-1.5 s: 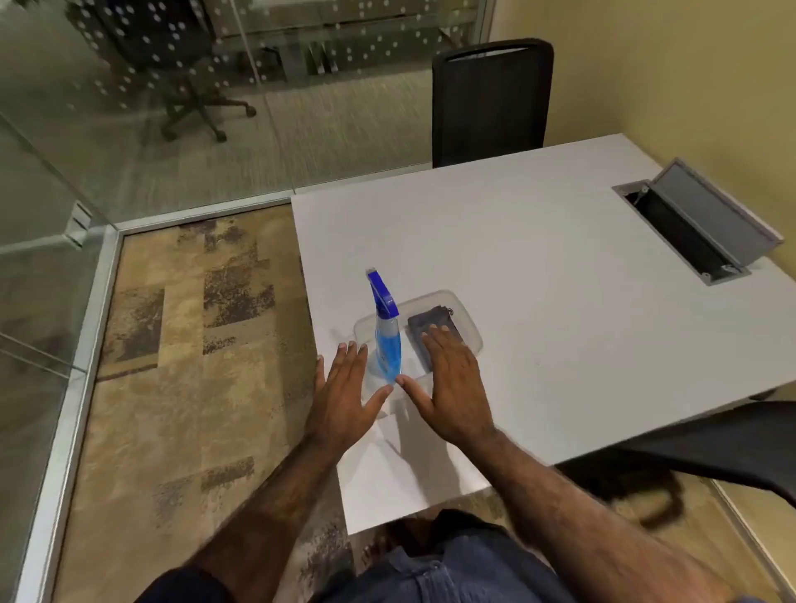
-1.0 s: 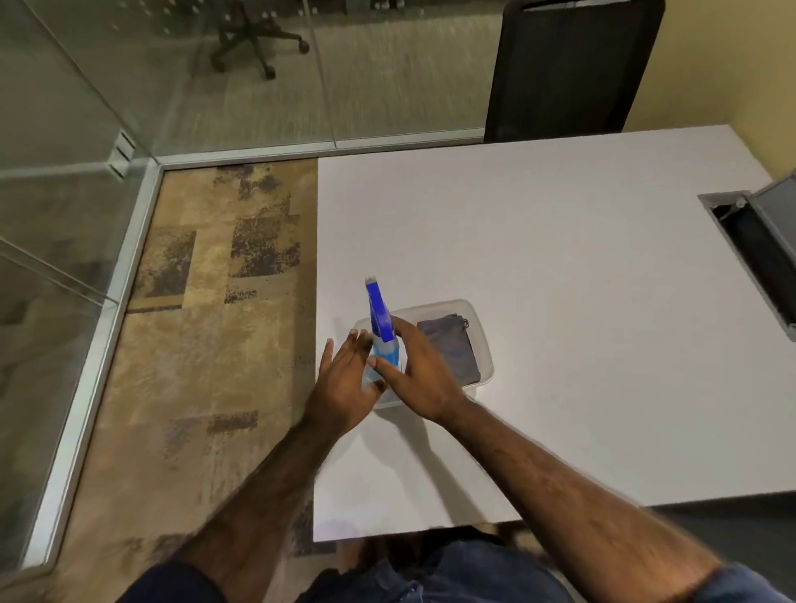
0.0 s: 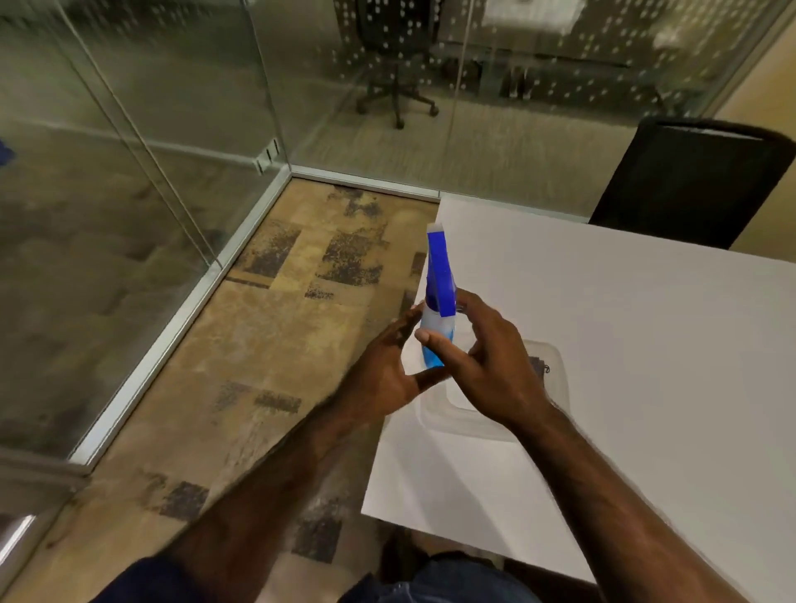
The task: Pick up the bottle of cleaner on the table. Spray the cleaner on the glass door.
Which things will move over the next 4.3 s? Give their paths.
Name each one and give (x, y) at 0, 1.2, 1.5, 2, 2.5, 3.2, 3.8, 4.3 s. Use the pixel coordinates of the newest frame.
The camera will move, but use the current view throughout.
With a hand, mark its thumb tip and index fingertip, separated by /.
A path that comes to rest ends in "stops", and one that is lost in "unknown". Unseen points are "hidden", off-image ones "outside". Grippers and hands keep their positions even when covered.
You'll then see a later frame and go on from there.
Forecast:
blue spray bottle: (438, 321) outside outside hidden hidden hidden hidden hidden
left hand: (450, 381)/(424, 328) outside outside unknown
right hand: (418, 328)/(429, 289) outside unknown

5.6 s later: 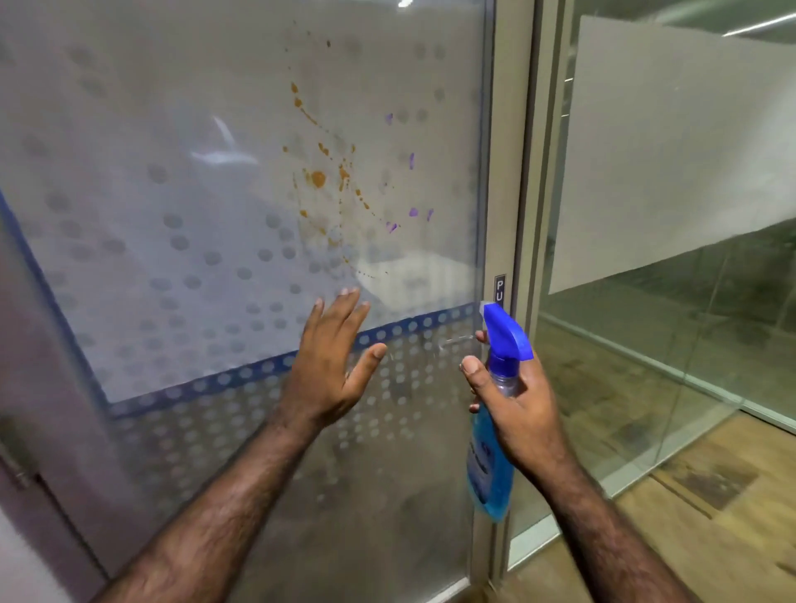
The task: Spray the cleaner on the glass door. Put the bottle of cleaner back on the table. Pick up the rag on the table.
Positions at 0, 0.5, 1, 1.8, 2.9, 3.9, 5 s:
blue spray bottle: (495, 420) (637, 491) outside outside outside outside outside
left hand: (383, 345)/(369, 305) (651, 580)/(615, 473) outside outside outside outside unknown
right hand: (465, 357)/(482, 327) (608, 423)/(629, 397) outside outside outside outside unknown

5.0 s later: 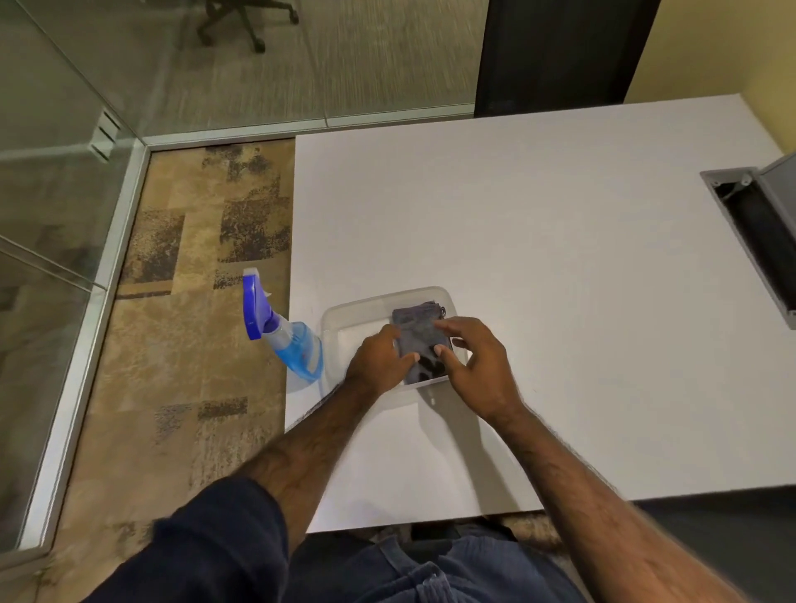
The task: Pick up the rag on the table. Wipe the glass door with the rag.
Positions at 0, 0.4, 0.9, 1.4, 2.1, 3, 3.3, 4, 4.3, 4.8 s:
gray rag: (420, 338) (424, 338) (416, 340) (404, 360) (309, 467) outside outside outside hidden hidden
left hand: (417, 357)/(397, 338) (423, 344)/(402, 334) (407, 327)/(406, 327) (380, 336)/(387, 333) (265, 531)/(267, 470) outside outside unknown
right hand: (442, 349)/(439, 324) (453, 346)/(453, 324) (431, 372)/(429, 325) (421, 352)/(414, 341) (249, 472)/(244, 442) outside outside unknown

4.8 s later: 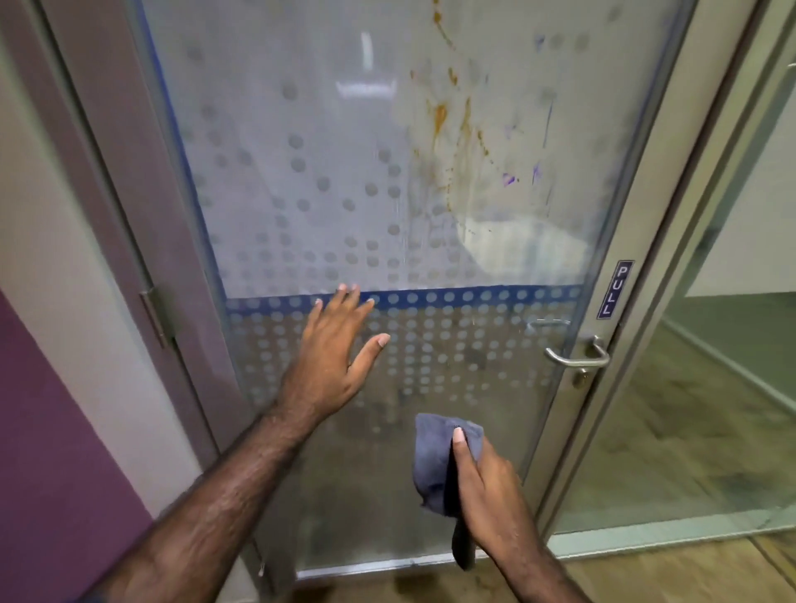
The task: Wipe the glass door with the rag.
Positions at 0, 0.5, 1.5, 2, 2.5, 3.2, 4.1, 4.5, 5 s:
gray rag: (442, 466) (489, 353) (573, 164) (506, 197) (493, 158) (494, 151) outside (528, 26) (422, 97)
left hand: (378, 329)/(365, 293) (363, 145)/(342, 94) (366, 137)/(347, 72) (366, 135)/(348, 73) (355, 123)/(340, 66) (323, 83)/(295, 9) (323, 84)/(295, 12) (322, 83)/(294, 10) (312, 78)/(275, 8)
right hand: (461, 427)/(453, 429) (533, 310)/(509, 324) (529, 161)/(572, 127) (476, 198)/(499, 159) (453, 175)/(477, 122) (463, 153)/(493, 106) outside (470, 29)/outside (405, 125)/(420, 67)

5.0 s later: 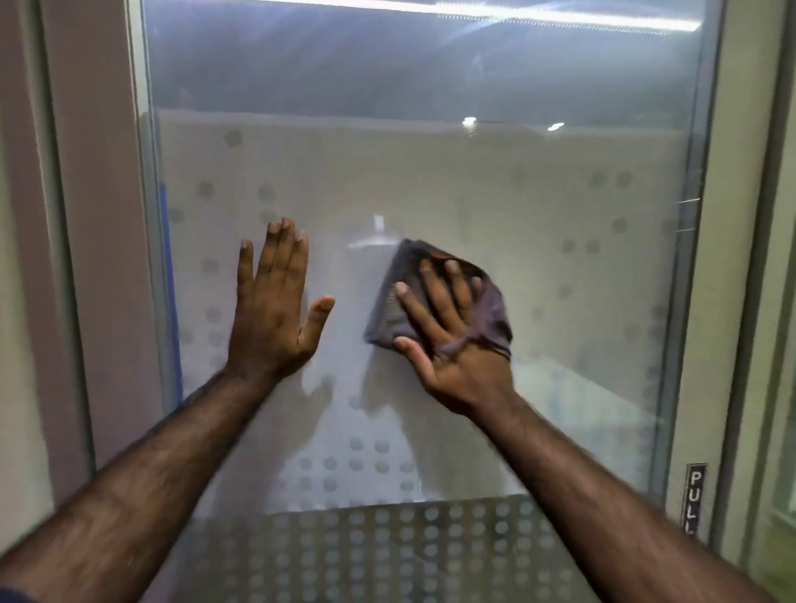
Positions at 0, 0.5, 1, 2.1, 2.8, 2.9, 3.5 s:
gray rag: (438, 305) (416, 473) (451, 295) (437, 448) (553, 418) (585, 361) (593, 257)
left hand: (323, 292)/(292, 235) (311, 335)/(296, 283) (305, 330)/(287, 281) (257, 353)/(251, 309) (331, 348)/(317, 297) stops
right hand: (420, 331)/(435, 278) (369, 494)/(381, 445) (382, 303)/(419, 258) (400, 462)/(413, 416) (516, 402)/(557, 367) (549, 344)/(598, 318) (550, 239)/(598, 204)

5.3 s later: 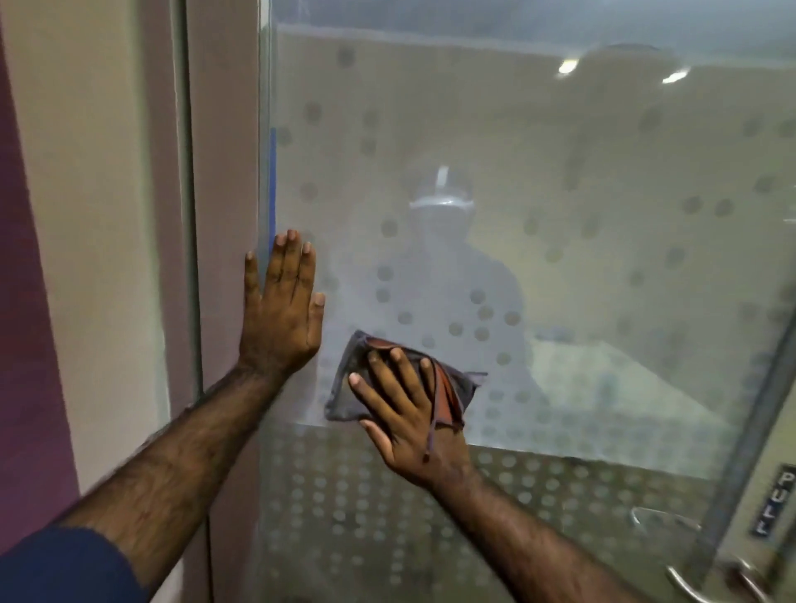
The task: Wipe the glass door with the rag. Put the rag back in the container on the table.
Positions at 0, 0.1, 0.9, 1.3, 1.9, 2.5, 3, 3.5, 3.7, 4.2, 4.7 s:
gray rag: (398, 383) (416, 413) (596, 405) (616, 526) outside outside hidden hidden hidden hidden hidden
left hand: (314, 293)/(300, 244) (315, 292)/(300, 244) (495, 408)/(494, 355) (586, 496)/(583, 459) outside outside unknown
right hand: (369, 413)/(363, 370) (392, 441)/(389, 398) (569, 419)/(596, 382) (659, 501)/(591, 481) outside unknown

